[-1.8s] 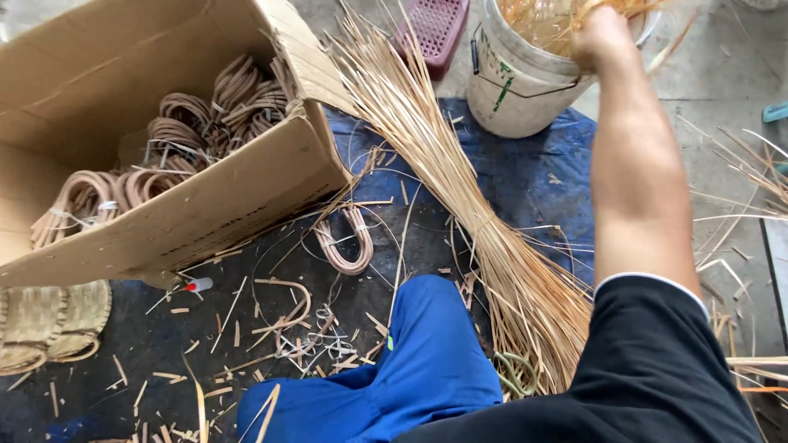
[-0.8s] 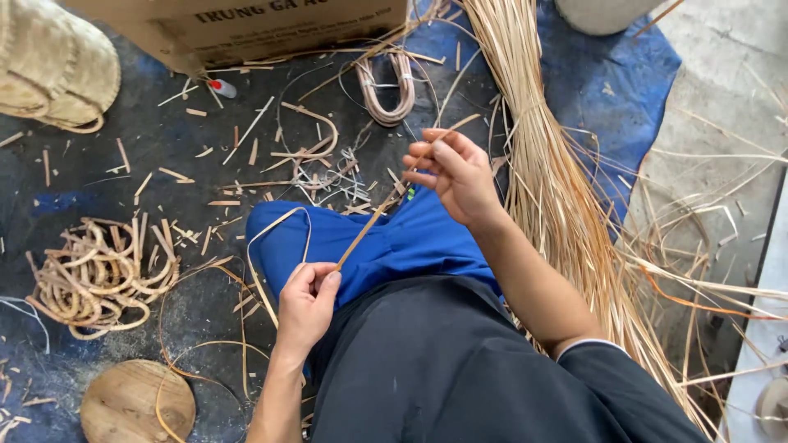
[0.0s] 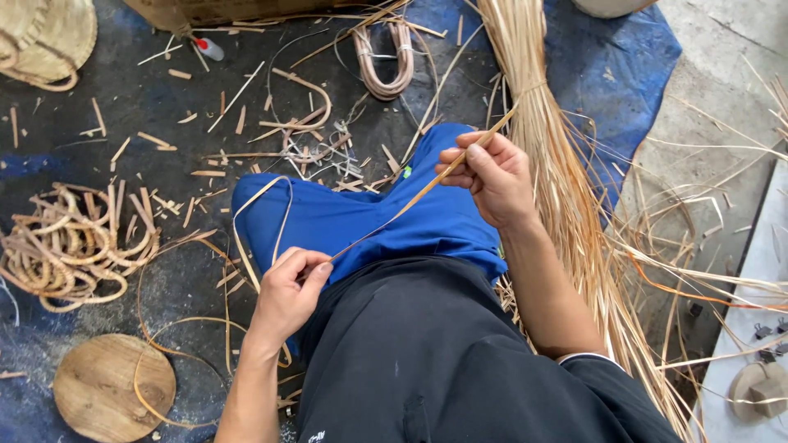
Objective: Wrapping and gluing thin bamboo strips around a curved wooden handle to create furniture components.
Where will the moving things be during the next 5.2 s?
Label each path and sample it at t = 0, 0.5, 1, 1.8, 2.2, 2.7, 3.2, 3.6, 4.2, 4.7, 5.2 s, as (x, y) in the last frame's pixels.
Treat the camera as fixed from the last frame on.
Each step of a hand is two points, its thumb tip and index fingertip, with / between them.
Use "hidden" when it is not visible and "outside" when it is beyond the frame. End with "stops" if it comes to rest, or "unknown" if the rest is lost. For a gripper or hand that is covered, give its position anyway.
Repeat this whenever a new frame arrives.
long thin bamboo strip: (412, 201) (400, 98) (337, 200) (332, 233) (281, 253) (351, 203) (396, 183) (421, 107) (433, 193) (470, 174) (614, 203)
left hand: (329, 264)/(328, 261) (267, 271)/(261, 263) (254, 259)/(246, 255) (246, 280)/(246, 278) (360, 209)/(356, 202) (239, 215)/(230, 198) (306, 216)/(306, 205) (319, 211)/(317, 203) (277, 232)/(274, 220) (365, 213)/(367, 199) (282, 290)/(276, 293)

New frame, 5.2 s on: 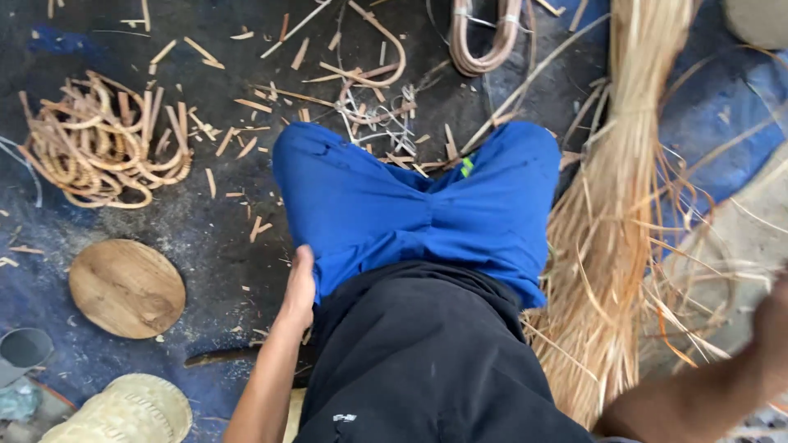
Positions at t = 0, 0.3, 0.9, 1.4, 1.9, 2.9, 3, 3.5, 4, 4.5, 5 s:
long thin bamboo strip: (683, 252) (696, 249) (566, 253) (520, 206) (536, 286) (538, 259) (543, 245) (538, 242) (551, 201) (502, 275) (563, 240)
thick U-shaped wooden handle: (367, 76) (367, 76) (367, 76) (367, 76) (367, 76) (367, 76) (402, 102) (395, 105) (448, 199) (536, 373) (679, 226)
slim U-shaped wooden handle: (379, 55) (379, 55) (460, 158) (478, 281) (493, 284) (414, 83) (414, 83) (414, 83) (427, 143) (450, 242) (430, 229)
tangle of white ties: (376, 123) (376, 123) (376, 123) (376, 123) (376, 123) (376, 123) (376, 123) (407, 126) (414, 143) (439, 203) (395, 146)
left hand: (310, 244)/(301, 237) (387, 170)/(371, 141) (405, 179)/(410, 166) (446, 284)/(457, 269) (455, 292)/(461, 279) (386, 128)/(387, 119) (385, 131)/(389, 122) (371, 128)/(375, 111) (395, 185)/(399, 181) (426, 253)/(401, 244) (365, 173)/(343, 156)
right hand: (780, 283)/(765, 283) outside/(763, 273) (598, 194)/(596, 180) (536, 256)/(533, 235) (571, 301)/(569, 286) (556, 282)/(554, 270) (561, 272)/(560, 262) (551, 267)/(549, 257) (525, 207)/(543, 180) (452, 219)/(453, 167) (600, 155)/(597, 142)

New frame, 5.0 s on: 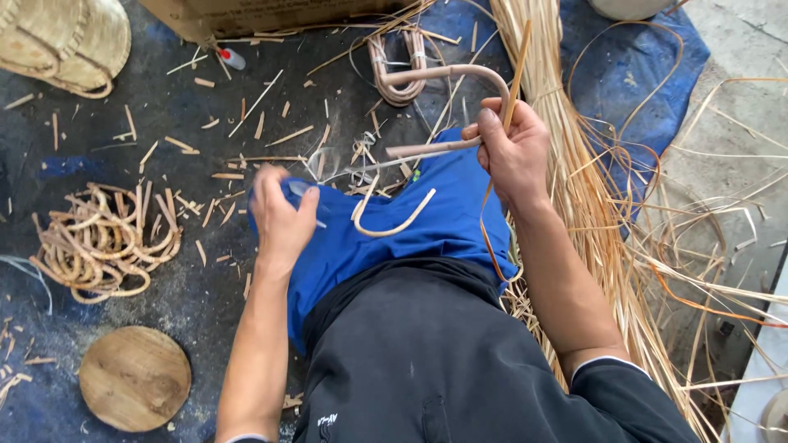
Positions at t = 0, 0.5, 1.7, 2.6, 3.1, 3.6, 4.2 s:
long thin bamboo strip: (490, 191) (408, 242) (443, 259) (435, 258) (429, 257) (454, 249) (436, 233)
thick U-shaped wooden handle: (462, 105) (356, 155) (459, 182) (461, 174) (464, 173) (484, 149) (479, 141)
slim U-shaped wooden handle: (384, 218) hidden (382, 152) stops
tangle of white ties: (345, 166) (332, 132) stops
left hand: (319, 188)/(297, 179) (382, 191)/(383, 171) (425, 270)/(425, 250) (416, 264)/(416, 247) (418, 264)/(416, 246) (437, 253)/(437, 240) (429, 237)/(422, 226)
right hand: (486, 114)/(482, 106) (424, 246)/(418, 215) (467, 264)/(460, 250) (457, 268)/(444, 259) (451, 267)/(436, 257) (471, 255)/(462, 252) (458, 238)/(449, 235)

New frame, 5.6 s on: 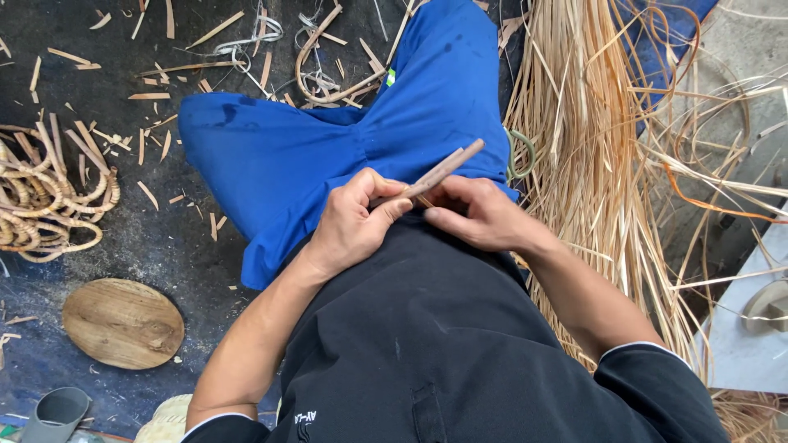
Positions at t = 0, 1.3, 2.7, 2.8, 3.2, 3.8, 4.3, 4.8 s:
long thin bamboo strip: (421, 201) (420, 211) (496, 139) (449, 193) (506, 164) (473, 204) (498, 156) (481, 114)
thick U-shaped wooden handle: (412, 188) (407, 181) (443, 186) (437, 183) (432, 167) (426, 180) (443, 178) (435, 168)
left hand: (406, 200)/(399, 193) (399, 198)/(390, 193) (424, 201)/(417, 192) (418, 196)/(408, 191) (413, 177)/(399, 178) (420, 183)/(419, 180) (425, 180)/(428, 167) (418, 168)/(420, 166)
right hand: (434, 212)/(429, 206) (438, 214)/(426, 205) (433, 171)/(444, 174) (488, 125)/(496, 124) (435, 204)/(425, 199) (423, 153)/(425, 146) (422, 157)/(431, 164) (580, 90)/(588, 84)

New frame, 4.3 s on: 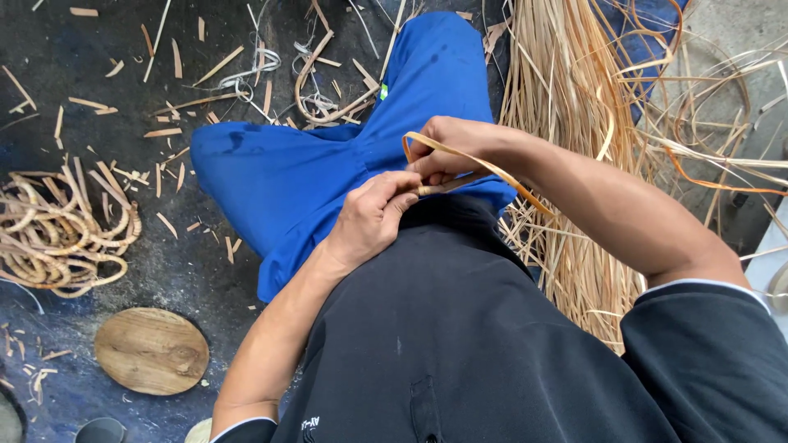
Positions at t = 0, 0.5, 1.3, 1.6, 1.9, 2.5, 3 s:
long thin bamboo strip: (480, 164) (456, 127) (443, 168) (442, 160) (472, 167) (452, 223) (488, 121)
thick U-shaped wooden handle: (428, 190) (422, 181) (424, 189) (427, 188) (425, 182) (412, 195) (430, 193)
left hand: (411, 193)/(412, 180) (406, 182)/(408, 180) (413, 197)/(412, 188) (410, 193)/(416, 180) (405, 187)/(410, 180) (417, 200)/(418, 196) (416, 200)/(421, 184)
right hand: (408, 172)/(418, 178) (543, 94)/(549, 88) (405, 163)/(416, 166) (411, 164)/(421, 170) (524, 128)/(517, 143) (420, 197)/(417, 188) (413, 171)/(423, 168)

